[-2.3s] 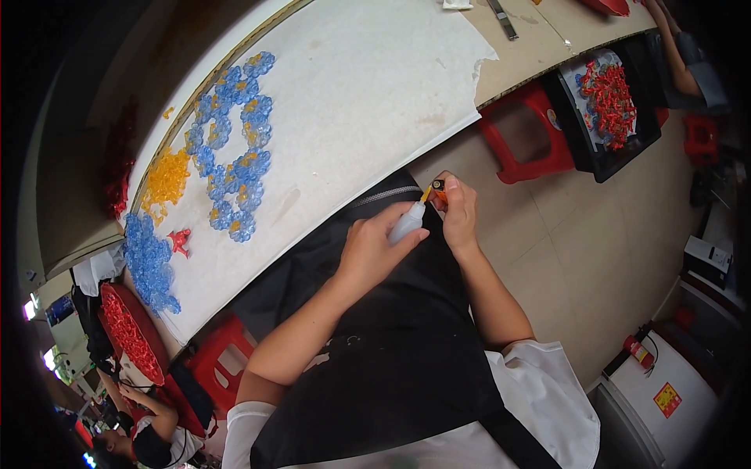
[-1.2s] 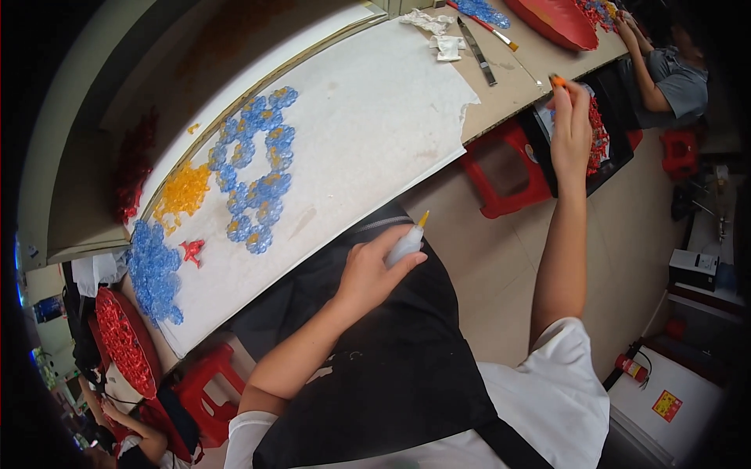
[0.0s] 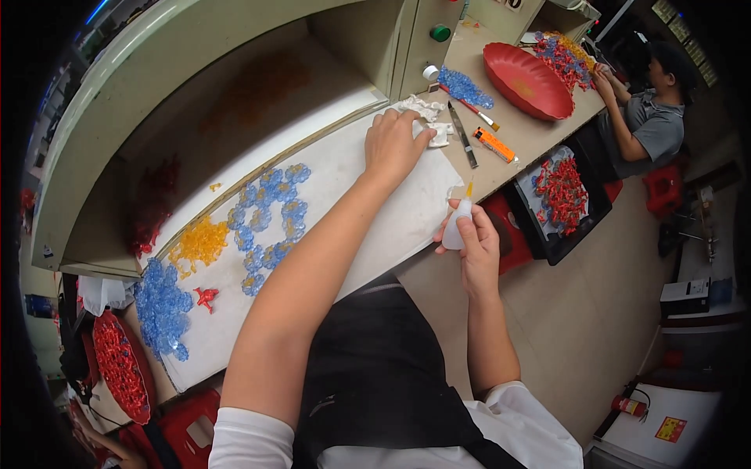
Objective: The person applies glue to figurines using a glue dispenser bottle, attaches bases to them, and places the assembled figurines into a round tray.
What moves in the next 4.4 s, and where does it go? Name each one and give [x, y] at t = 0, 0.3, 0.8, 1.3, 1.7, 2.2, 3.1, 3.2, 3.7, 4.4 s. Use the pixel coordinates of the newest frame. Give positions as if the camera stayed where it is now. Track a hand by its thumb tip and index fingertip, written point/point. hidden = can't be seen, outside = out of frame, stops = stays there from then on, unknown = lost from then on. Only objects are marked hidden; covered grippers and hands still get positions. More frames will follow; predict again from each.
white glue bottle with yellow nozzle: [456, 225] [461, 197] [456, 187] [446, 215] [305, 390] [272, 335] [304, 313] [311, 318] [289, 354] [291, 358]
crumpled white tissue: [440, 135] [450, 144] [465, 143] [436, 140] stops
red plastic figurine: [207, 298] [207, 298] [207, 298] [207, 298] [207, 298] [215, 309] [230, 326] [235, 330] stops
left hand: [428, 136]/[418, 124] [440, 143]/[434, 139] [458, 139]/[457, 146] [362, 193]/[349, 168] [215, 311]/[206, 293] [227, 314]/[218, 295] [241, 332]/[220, 299] [248, 339]/[230, 307] [252, 346]/[240, 322] [255, 345]/[241, 319]
right hand: [461, 217]/[451, 202] [461, 188]/[466, 165] [447, 184]/[459, 156] [442, 216]/[446, 189] [314, 399]/[286, 384] [280, 352]/[261, 324] [303, 331]/[303, 295] [299, 341]/[321, 295] [287, 379]/[287, 344] [291, 385]/[288, 350]

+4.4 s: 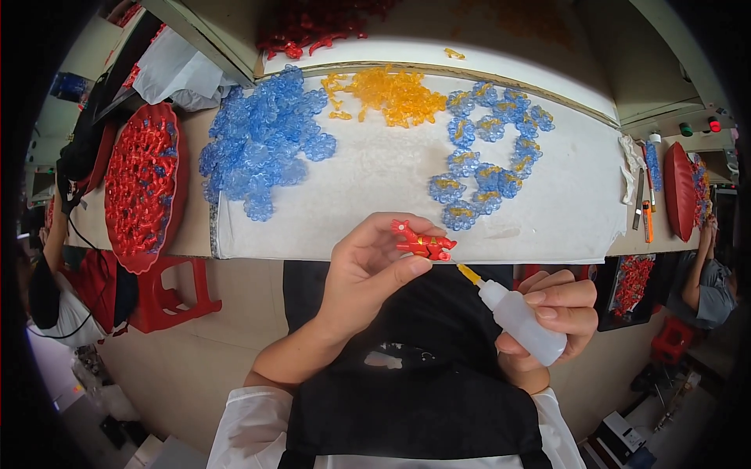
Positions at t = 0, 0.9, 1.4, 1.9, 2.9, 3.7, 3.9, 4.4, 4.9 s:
white glue bottle with yellow nozzle: [521, 321] [520, 311] [532, 302] [574, 137] [557, 298] [532, 305] [532, 305] [532, 311] [534, 303]
red plastic figurine: [426, 244] [426, 240] [429, 236] [385, 222] [442, 268] [447, 274] [447, 273] [452, 270] [462, 265]
translucent blue base with yellow piece: [541, 118] [541, 118] [541, 118] [541, 118] [513, 291] [475, 298] stops
left hand: [427, 266]/[427, 223] [421, 252]/[426, 216] [418, 252]/[427, 216] [379, 236]/[377, 201] [437, 280]/[444, 248] [449, 292]/[457, 257] [448, 291]/[458, 259] [452, 284]/[463, 260] [462, 278]/[470, 253]
right hand: [477, 345]/[540, 316] [483, 340]/[535, 305] [496, 317]/[551, 291] [560, 141]/[561, 118] [511, 293]/[525, 274] [486, 292]/[489, 277] [487, 293]/[486, 277] [488, 300]/[483, 284] [493, 298]/[485, 283]

